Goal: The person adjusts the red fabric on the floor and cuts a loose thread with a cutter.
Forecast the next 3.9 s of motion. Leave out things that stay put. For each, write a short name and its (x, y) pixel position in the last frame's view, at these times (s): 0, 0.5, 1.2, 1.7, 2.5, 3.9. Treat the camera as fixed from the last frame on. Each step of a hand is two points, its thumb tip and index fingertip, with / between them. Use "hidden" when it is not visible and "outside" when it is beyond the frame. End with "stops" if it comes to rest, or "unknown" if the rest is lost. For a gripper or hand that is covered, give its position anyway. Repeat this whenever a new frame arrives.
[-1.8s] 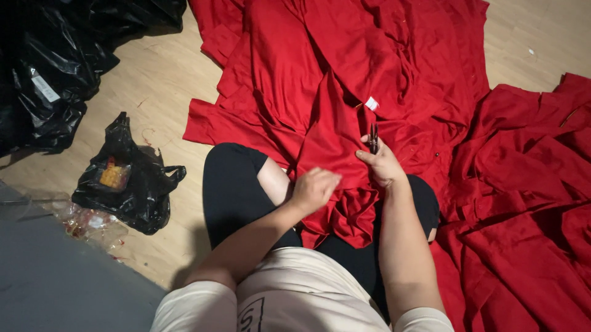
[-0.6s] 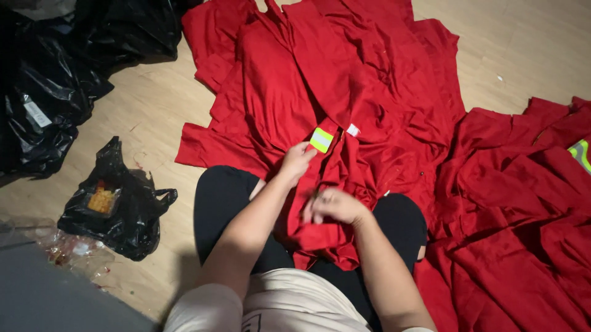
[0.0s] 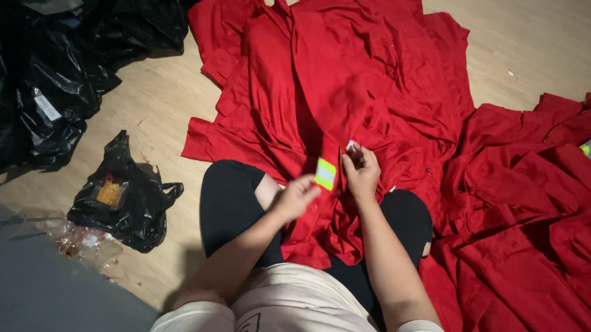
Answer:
red jacket with reflective stripe: (336, 166) (365, 169) (368, 173) (369, 172) (366, 169) (362, 167)
black thread snips: (356, 155) (436, 171) (391, 151) (411, 154) (439, 168) (432, 161)
left hand: (320, 190)/(323, 180) (327, 215)/(332, 210) (330, 242)/(334, 241) (336, 236)/(336, 231) (348, 164)/(347, 153) (330, 147)/(329, 143)
right hand: (342, 156)/(353, 146) (422, 164)/(424, 163) (388, 154)/(400, 135) (395, 153)/(396, 157) (414, 164)/(420, 166) (414, 159)/(423, 153)

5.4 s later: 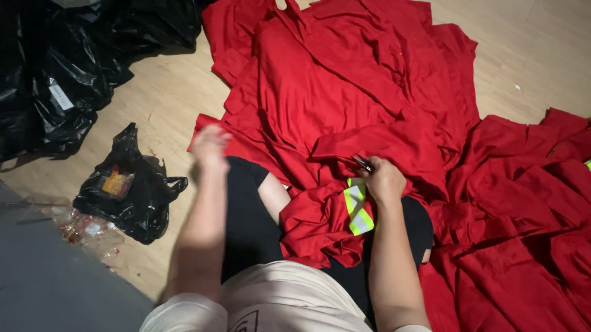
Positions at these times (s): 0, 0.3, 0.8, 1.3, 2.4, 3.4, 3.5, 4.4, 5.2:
red jacket with reflective stripe: (346, 168) (340, 167) (344, 168) (329, 176) (328, 176) (344, 174) (344, 174) (333, 178) (337, 177)
black thread snips: (364, 165) (350, 160) (371, 138) (348, 168) (342, 166) (382, 155) (381, 154) (366, 163) (368, 164)
left hand: (212, 132)/(213, 129) (168, 129)/(141, 147) (311, 177)/(301, 140) (305, 152)/(304, 138) (310, 170)/(313, 164) (311, 170)/(314, 173) (310, 170)/(312, 173) (315, 139)/(309, 137) (318, 147)/(321, 151)
right hand: (360, 173)/(365, 162) (356, 169)/(358, 150) (361, 150)/(363, 150) (343, 162)/(340, 153) (335, 158)/(337, 151) (371, 151)/(368, 154) (370, 150)/(368, 154) (346, 165)/(354, 151) (352, 170)/(354, 164)

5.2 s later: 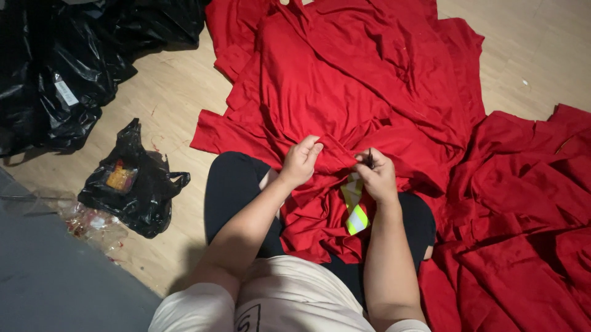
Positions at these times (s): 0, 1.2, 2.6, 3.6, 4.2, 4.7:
red jacket with reflective stripe: (338, 172) (327, 177) (335, 178) (333, 174) (333, 175) (327, 183)
black thread snips: (369, 160) (351, 179) (356, 164) (356, 165) (359, 156) (330, 165)
left hand: (320, 142)/(323, 146) (300, 126)/(304, 124) (324, 173)/(320, 152) (315, 154)/(318, 152) (316, 156)/(316, 140) (318, 162)/(323, 157)
right hand: (354, 165)/(356, 160) (342, 189)/(334, 172) (344, 170)/(348, 170) (341, 162)/(345, 158) (347, 154)/(344, 159) (324, 167)/(323, 162)

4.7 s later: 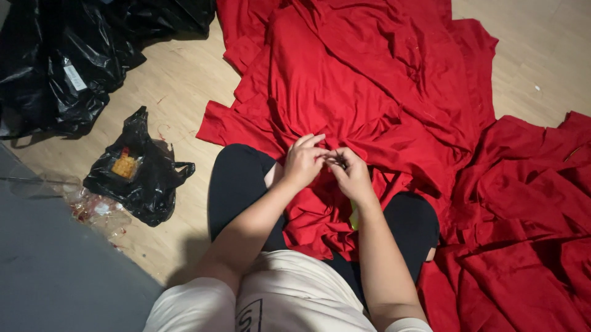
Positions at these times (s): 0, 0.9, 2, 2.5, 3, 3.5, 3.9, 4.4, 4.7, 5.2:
red jacket with reflective stripe: (332, 180) (327, 181) (327, 183) (340, 171) (349, 168) stops
black thread snips: (336, 161) (335, 156) (315, 163) (378, 144) (394, 133) (372, 150) (370, 149) (383, 148) (380, 150) (388, 152)
left hand: (324, 158)/(329, 153) (311, 160)/(312, 154) (308, 155)/(308, 156) (270, 131)/(262, 128) (314, 149)/(308, 139) (309, 154)/(306, 143) (292, 153)/(293, 151) (289, 131)/(293, 134) (305, 130)/(315, 140) (310, 144)/(316, 128)
right hand: (330, 163)/(329, 158) (331, 160)/(332, 151) (319, 170)/(320, 161) (373, 142)/(371, 136) (397, 140)/(387, 139) (364, 156)/(372, 150) (366, 152)/(369, 150) (381, 151)/(382, 147) stops

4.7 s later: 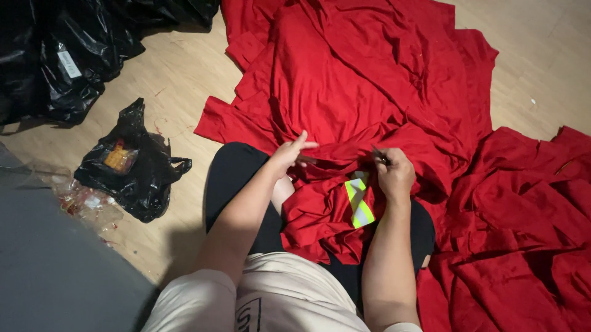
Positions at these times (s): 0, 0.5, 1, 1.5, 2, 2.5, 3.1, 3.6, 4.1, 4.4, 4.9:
red jacket with reflective stripe: (347, 168) (347, 171) (342, 167) (336, 172) (327, 177) (328, 176) (328, 175) (332, 175) stops
black thread snips: (380, 156) (388, 158) (377, 157) (347, 152) (324, 153) (330, 152) (336, 151) (343, 149) (344, 148) (343, 147) (349, 157)
left hand: (306, 132)/(315, 143) (311, 147)/(318, 132) (293, 142)/(289, 131) (301, 145)/(291, 126) (309, 140)/(298, 120) (308, 140)/(298, 119) (319, 144)/(305, 118) (325, 148)/(314, 118) (328, 148)/(314, 119) (330, 148)/(313, 118) (327, 155)/(326, 128)
right hand: (377, 159)/(379, 153) (381, 161)/(380, 155) (371, 164)/(376, 150) (344, 159)/(348, 143) (325, 162)/(329, 149) (329, 159)/(334, 147) (334, 155)/(336, 147) (341, 154)/(345, 147) (342, 152)/(346, 146) (343, 152)/(343, 147) (337, 159)/(352, 138)

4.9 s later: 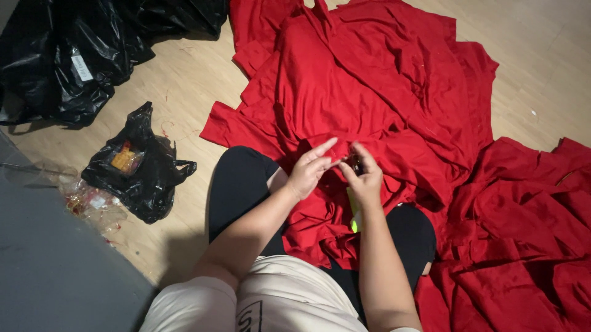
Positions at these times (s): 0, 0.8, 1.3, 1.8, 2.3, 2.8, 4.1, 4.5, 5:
red jacket with reflective stripe: (338, 179) (339, 181) (338, 180) (338, 178) (335, 179) (339, 176) (344, 172) (348, 173) (362, 171)
black thread snips: (354, 163) (351, 165) (355, 163) (362, 165) (347, 169) (366, 165) (395, 161) (421, 168) (429, 197)
left hand: (331, 161)/(331, 134) (326, 153)/(328, 156) (330, 151)/(332, 147) (329, 150)/(333, 148) (336, 154)/(336, 148) (323, 150)/(324, 143) (278, 123)/(282, 119) (300, 152)/(300, 144) (291, 136)/(302, 122)
right hand: (342, 164)/(357, 145) (341, 166)/(344, 156) (345, 164)/(346, 159) (354, 157)/(355, 156) (341, 161)/(344, 154) (359, 160)/(355, 160) (393, 169)/(397, 154) (412, 172)/(413, 159) (428, 194)/(430, 192)

